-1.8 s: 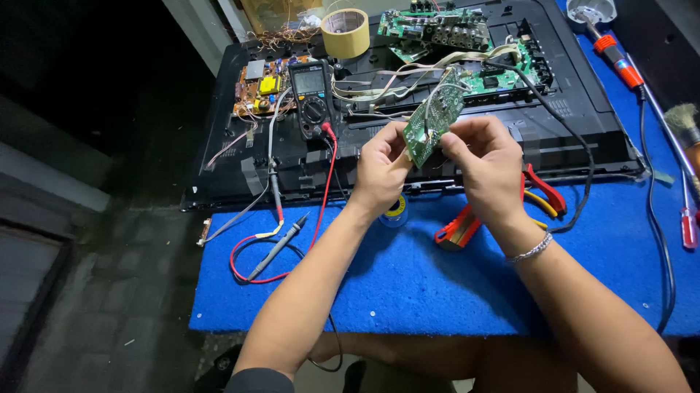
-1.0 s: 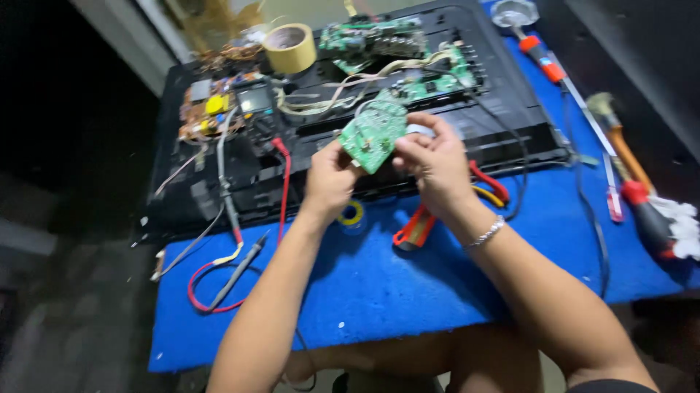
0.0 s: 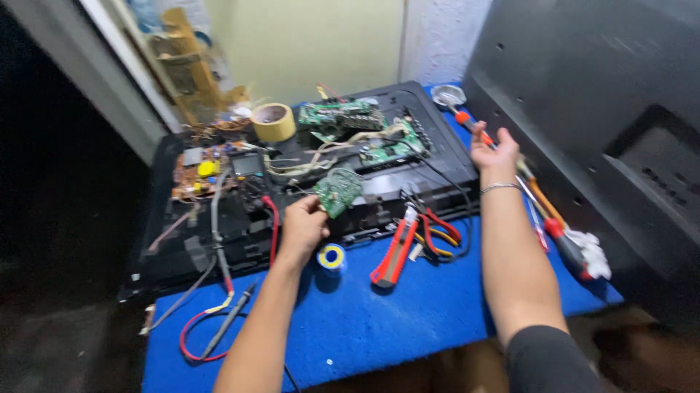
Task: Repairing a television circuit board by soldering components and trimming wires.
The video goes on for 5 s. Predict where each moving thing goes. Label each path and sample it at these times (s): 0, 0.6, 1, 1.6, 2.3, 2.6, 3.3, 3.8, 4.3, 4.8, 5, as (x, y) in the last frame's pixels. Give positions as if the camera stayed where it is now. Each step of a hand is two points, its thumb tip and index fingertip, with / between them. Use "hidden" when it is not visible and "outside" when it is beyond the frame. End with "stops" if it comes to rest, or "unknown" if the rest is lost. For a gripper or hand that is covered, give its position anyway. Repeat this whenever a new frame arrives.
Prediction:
orange-handled soldering iron: (468, 122) (468, 114) (469, 117) (476, 120) (412, 209) (411, 213) (405, 223) (399, 231) (401, 230) stops
left hand: (329, 212)/(334, 200) (327, 215)/(336, 200) (326, 213)/(335, 200) (327, 209)/(333, 204) (340, 205)/(338, 187) stops
right hand: (500, 129)/(484, 127) (487, 110)/(474, 117) (492, 108)/(480, 115) (509, 129)/(499, 115) (426, 212)/(414, 203) (422, 215)/(410, 209) (411, 229)/(404, 221) (402, 239)/(396, 230) (404, 238)/(398, 230) (409, 233)/(402, 225) (410, 234)/(403, 225)

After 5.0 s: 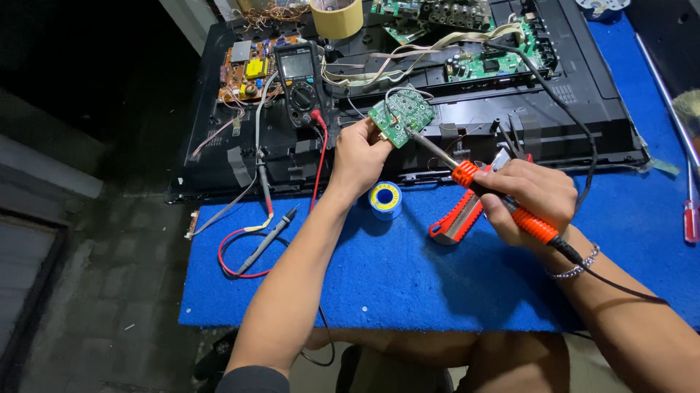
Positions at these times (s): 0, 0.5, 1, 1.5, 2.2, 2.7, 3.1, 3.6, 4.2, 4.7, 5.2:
orange-handled soldering iron: (487, 189) (487, 192) (490, 193) (490, 191) (489, 188) (490, 188) (494, 189) (521, 177) (666, 15) (626, 28) (626, 49)
left hand: (398, 135)/(402, 115) (397, 137)/(402, 132) (389, 141)/(392, 135) (383, 142)/(388, 141) (383, 139)/(388, 139) (386, 140)/(387, 140) (386, 142)/(388, 141) (355, 137)/(357, 140) (355, 118)/(359, 114) (360, 109)/(362, 104) (356, 103)/(356, 98)
right hand: (487, 193)/(479, 179) (484, 197)/(474, 181) (487, 197)/(473, 181) (487, 198)/(475, 181) (486, 196)/(474, 179) (489, 196)/(477, 176) (493, 196)/(480, 177) (529, 178)/(518, 164) outside/(674, 34) (687, 1)/(645, 10) (451, 218)/(456, 196)

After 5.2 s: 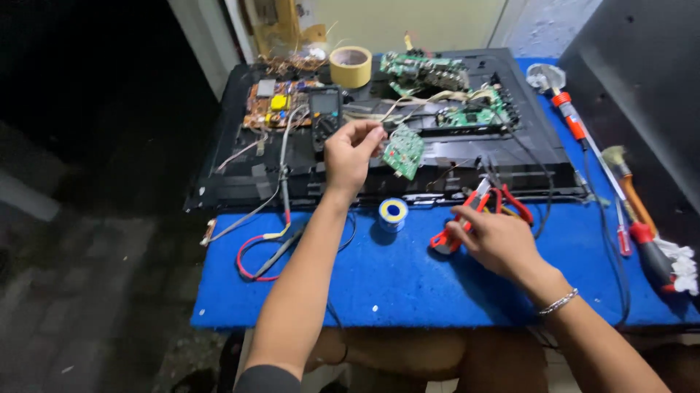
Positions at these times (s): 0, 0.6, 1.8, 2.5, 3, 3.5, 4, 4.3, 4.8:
orange utility knife: (460, 219) (460, 219) (460, 219) (446, 214) (459, 177) (439, 162) (474, 150) (485, 147) (483, 186)
red needle-nose pliers: (505, 196) (505, 196) (505, 196) (505, 196) (505, 196) (505, 196) (505, 196) (505, 196) (504, 180)
thin gray wire: (383, 129) (395, 149) (397, 133) (402, 131) (408, 137) (407, 134) (418, 139) (406, 135) (407, 131)
left hand: (381, 129)/(381, 125) (397, 154)/(396, 147) (398, 137)/(401, 128) (401, 132)/(398, 127) (412, 140)/(409, 135) (408, 137)/(408, 134) (416, 145)/(418, 140) (404, 137)/(404, 133) (406, 135)/(403, 130)
right hand: (452, 227)/(454, 210) (439, 183)/(442, 170) (473, 192)/(489, 187) (447, 196)/(451, 190) (443, 177)/(463, 124) (426, 171)/(425, 138) (441, 166)/(433, 135) (454, 168)/(461, 125) (498, 186)/(510, 191)

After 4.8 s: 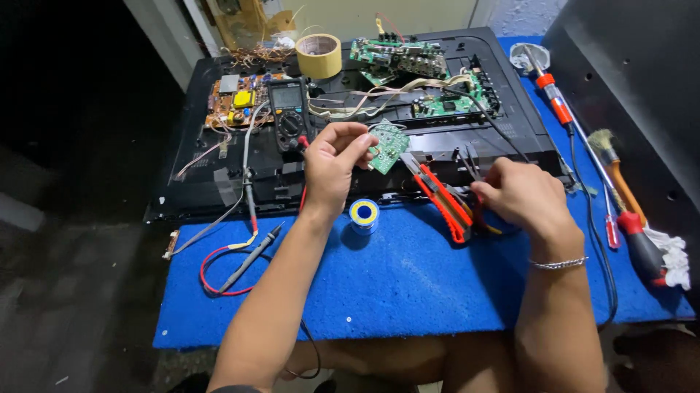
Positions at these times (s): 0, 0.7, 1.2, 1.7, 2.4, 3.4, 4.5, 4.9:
red needle-nose pliers: (479, 180) (473, 152) (447, 154) (414, 185) (390, 191) (393, 192) (388, 196) (389, 197)
thin gray wire: (371, 132) (372, 135) (372, 135) (379, 138) (381, 136) (383, 141) (378, 144) (376, 144)
left hand: (368, 137)/(365, 132) (372, 140)/(371, 133) (370, 136)/(370, 127) (378, 141)/(376, 133) (380, 141)/(380, 133) (382, 144)/(387, 136) (377, 144)/(382, 145) (375, 148)/(378, 148)
right hand: (475, 185)/(488, 189) (476, 146)/(477, 143) (460, 154)/(464, 155) (443, 172)/(424, 185) (416, 185)/(410, 207) (407, 190)/(413, 219) (402, 196)/(411, 222) (403, 197)/(413, 221)

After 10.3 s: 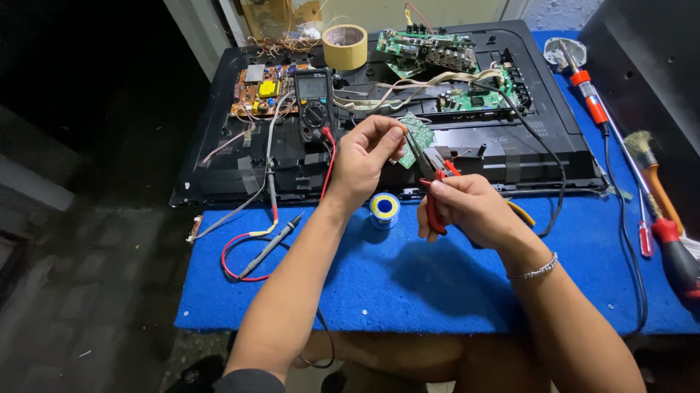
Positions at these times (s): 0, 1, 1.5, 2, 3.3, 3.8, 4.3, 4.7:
thin gray wire: (402, 129) (400, 129) (398, 129) (396, 129) (392, 129) (392, 131) (390, 137) (389, 139)
left hand: (399, 129)/(404, 128) (397, 130)/(402, 130) (395, 128)/(401, 129) (393, 127)/(400, 129) (394, 129)/(395, 134) (392, 128)/(393, 136) (392, 133)/(391, 144) (388, 140)/(389, 146)
right hand: (431, 185)/(439, 215) (433, 182)/(435, 216) (428, 185)/(441, 216) (429, 186)/(445, 216) (420, 188)/(431, 216) (417, 190)/(431, 217) (417, 192)/(432, 220) (420, 197)/(435, 226)

